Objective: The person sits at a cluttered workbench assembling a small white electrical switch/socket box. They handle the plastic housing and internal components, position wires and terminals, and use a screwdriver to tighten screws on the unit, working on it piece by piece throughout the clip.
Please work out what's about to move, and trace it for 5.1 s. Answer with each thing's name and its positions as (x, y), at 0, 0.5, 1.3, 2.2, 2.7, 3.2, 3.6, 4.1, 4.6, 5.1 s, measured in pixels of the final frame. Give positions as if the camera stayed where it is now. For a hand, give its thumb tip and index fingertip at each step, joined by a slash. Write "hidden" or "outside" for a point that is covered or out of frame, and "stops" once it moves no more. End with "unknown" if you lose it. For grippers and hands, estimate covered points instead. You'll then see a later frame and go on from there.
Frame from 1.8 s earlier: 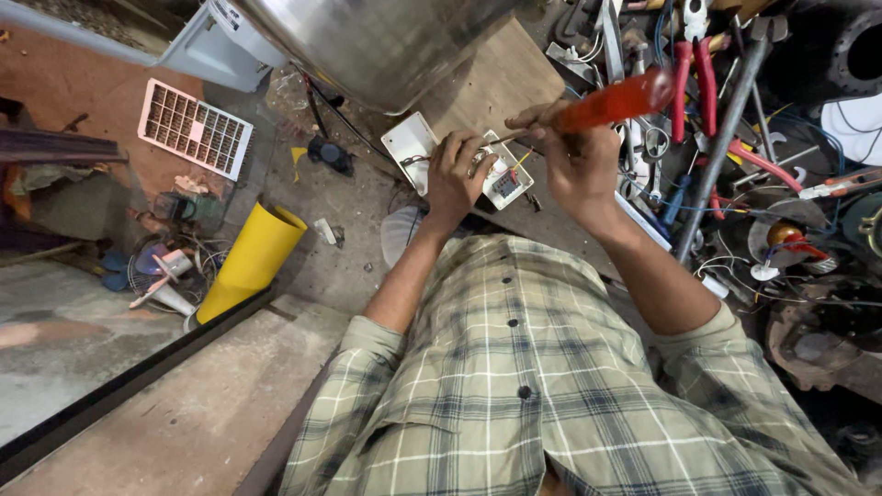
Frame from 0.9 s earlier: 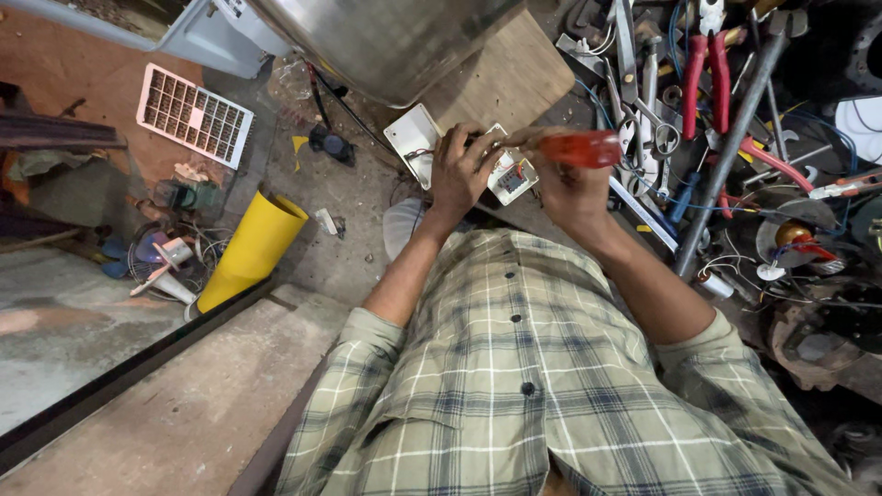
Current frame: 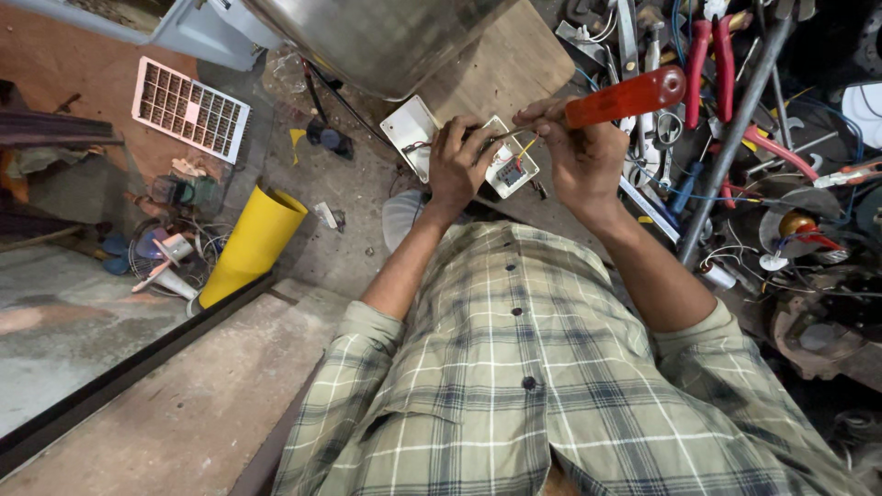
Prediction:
long screwdriver with red-orange handle: (604, 105) (603, 97) (543, 169) (482, 163) hidden hidden hidden hidden (531, 161) (532, 155)
left hand: (501, 144)/(493, 130) (500, 143)/(494, 128) (493, 141)/(493, 126) (492, 138)/(494, 113) (506, 138)/(501, 109) (501, 130)/(493, 108) (495, 135)/(491, 118) (505, 133)/(493, 123) (501, 132)/(496, 121) (504, 135)/(493, 128)
right hand: (541, 121)/(543, 120) (542, 117)/(543, 113) (515, 160)/(506, 148) (487, 154)/(485, 138) (500, 182)/(454, 170) (499, 174)/(485, 136) (491, 166)/(493, 132) (529, 167)/(516, 137) (523, 173)/(494, 187) (542, 168)/(503, 165)

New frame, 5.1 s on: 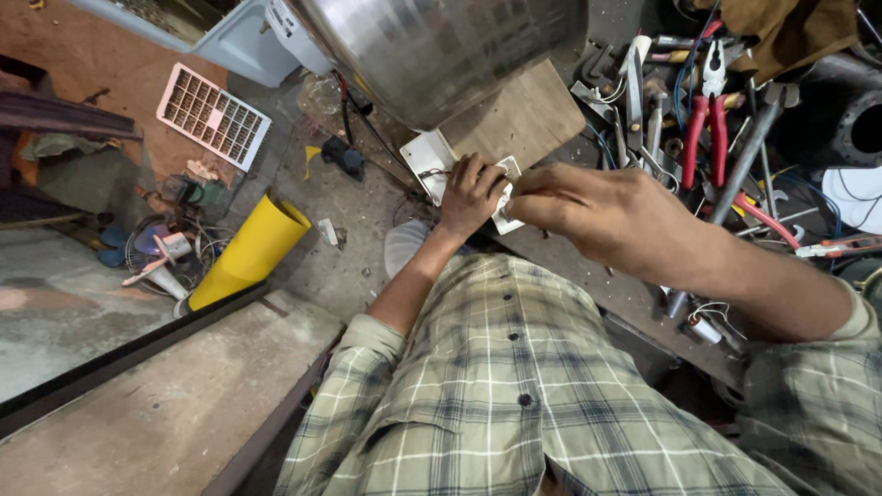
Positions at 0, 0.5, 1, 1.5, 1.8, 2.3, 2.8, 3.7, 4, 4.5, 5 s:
long screwdriver with red-orange handle: (541, 192) (543, 186) (545, 179) (555, 173) (699, 121) (597, 174) (599, 181) stops
white switch box with wired components: (506, 198) (510, 199) (510, 195) (510, 193) (506, 192) (492, 193) (488, 194) (502, 195) (495, 198) stops
left hand: (511, 177)/(501, 168) (518, 173)/(505, 164) (515, 171)/(504, 162) (517, 168)/(504, 158) (503, 170)/(497, 150) (415, 200)/(420, 188) (431, 224)/(436, 208) (507, 205)/(512, 193) (504, 204)/(509, 196) (506, 215)/(504, 208) (509, 219)/(510, 214)
right hand: (547, 207)/(512, 200) (534, 207)/(541, 169) (531, 200)/(546, 160) (530, 186)/(560, 143) (680, 134)/(765, 87) (595, 221)/(601, 223) (514, 204)/(506, 180) (525, 212)/(517, 202) (524, 210)/(526, 202) (530, 202)/(533, 200) (542, 200)/(536, 206)

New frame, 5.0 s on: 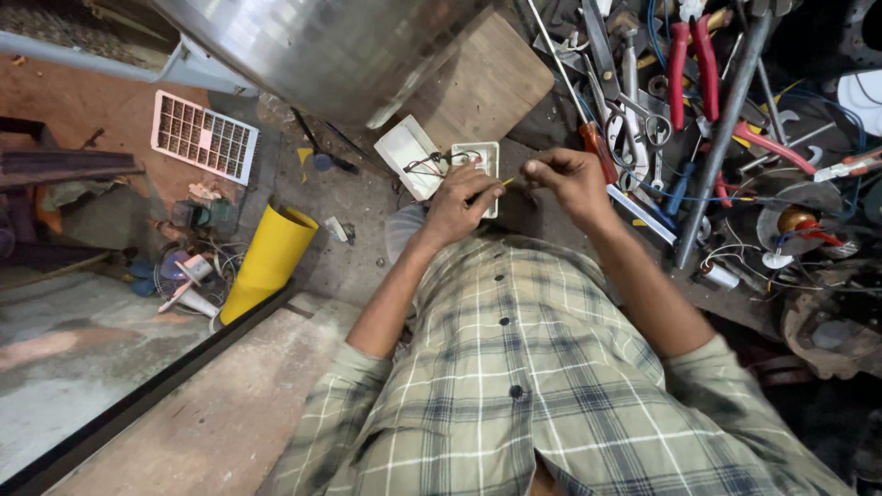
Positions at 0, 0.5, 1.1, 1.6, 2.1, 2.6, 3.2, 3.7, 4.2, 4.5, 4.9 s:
white switch box with wired components: (477, 176) (476, 173) (483, 180) (481, 182) (478, 176) (479, 177) (486, 187) (485, 195) (475, 185) (476, 190) (480, 192)
left hand: (499, 192)/(499, 186) (509, 170)/(502, 152) (504, 163)/(499, 152) (503, 162)/(500, 151) (506, 166)/(498, 157) (506, 159)/(495, 156) (498, 167)/(491, 156) (490, 173)/(486, 161) (489, 174)/(481, 177) (488, 175)/(481, 178) (487, 182)/(490, 175)
right hand: (531, 165)/(528, 171) (516, 172)/(519, 164) (511, 169)/(510, 162) (516, 161)/(513, 157) (513, 162)/(508, 166) (510, 163)/(508, 153) (503, 168)/(502, 162) (491, 174)/(499, 173) (495, 188)/(502, 177) (495, 189)/(499, 179) (497, 177)/(494, 171)

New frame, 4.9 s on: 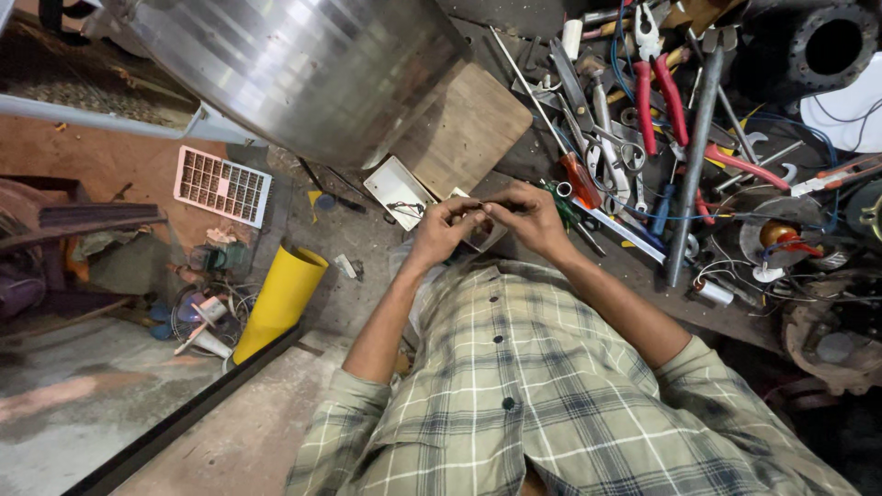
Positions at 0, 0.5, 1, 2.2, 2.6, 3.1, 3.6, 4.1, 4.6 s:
white switch box with wired components: (477, 223) (470, 245) (474, 232) (460, 218) (460, 218) (472, 217) stops
left hand: (482, 214)/(485, 207) (475, 233)/(475, 230) (479, 226)/(475, 218) (428, 227)/(435, 210) (415, 250)/(428, 233) (452, 191)/(453, 172) (448, 194)/(449, 176) (473, 207)/(474, 194) (473, 208)/(475, 195)
right hand: (491, 208)/(489, 203) (557, 148)/(559, 140) (491, 225)/(487, 209) (503, 193)/(503, 196) (504, 189)/(502, 190) (482, 210)/(482, 199) (510, 190)/(506, 186) (487, 213)/(485, 203) (487, 207)/(490, 197)

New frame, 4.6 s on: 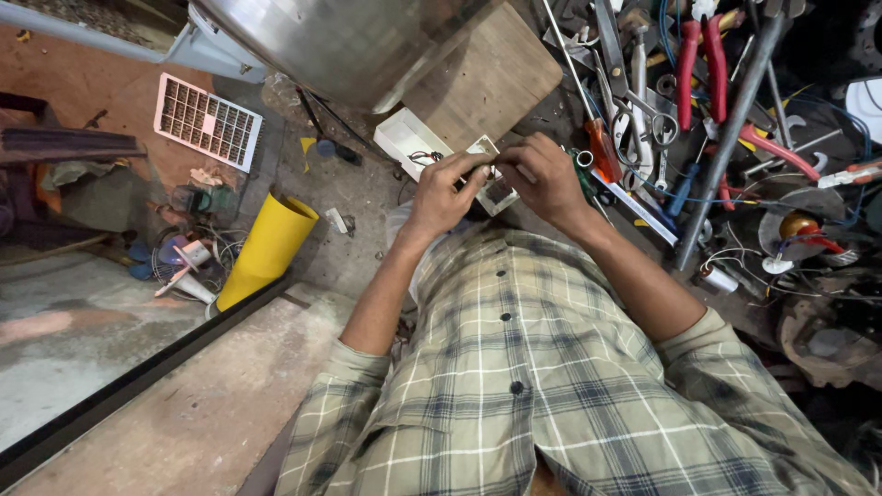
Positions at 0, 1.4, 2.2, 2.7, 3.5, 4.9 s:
right hand: (500, 170)/(505, 160) (507, 173)/(509, 175) (493, 166)/(491, 160) (494, 187)/(492, 160) (497, 166)/(501, 163) (496, 167)/(501, 162)

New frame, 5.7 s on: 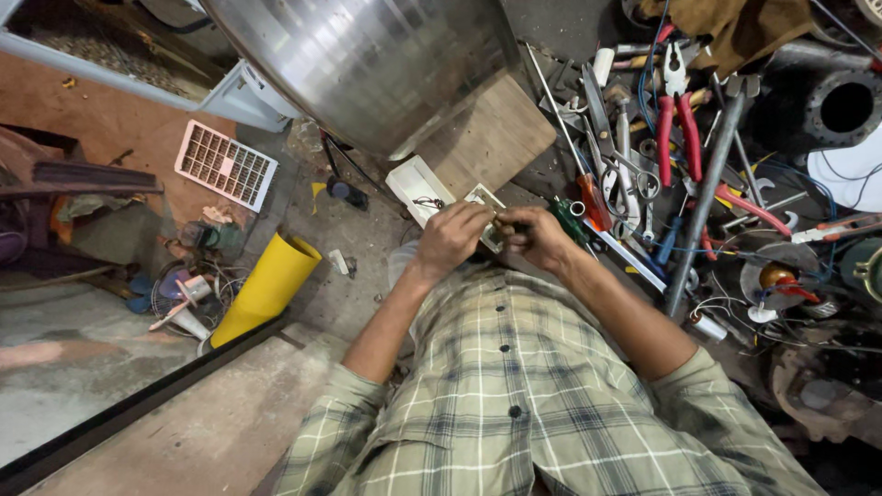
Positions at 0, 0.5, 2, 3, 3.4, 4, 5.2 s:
left hand: (484, 221)/(489, 212) (484, 219)/(485, 211) (464, 218)/(483, 197) (462, 220)/(458, 210) (461, 224)/(461, 215) (465, 218)/(462, 209) (470, 211)/(468, 201)
right hand: (499, 215)/(499, 224) (494, 220)/(498, 211) (484, 227)/(481, 213) (473, 223)/(474, 212) (475, 226)/(475, 216) (478, 218)/(477, 214) (480, 214)/(480, 202)

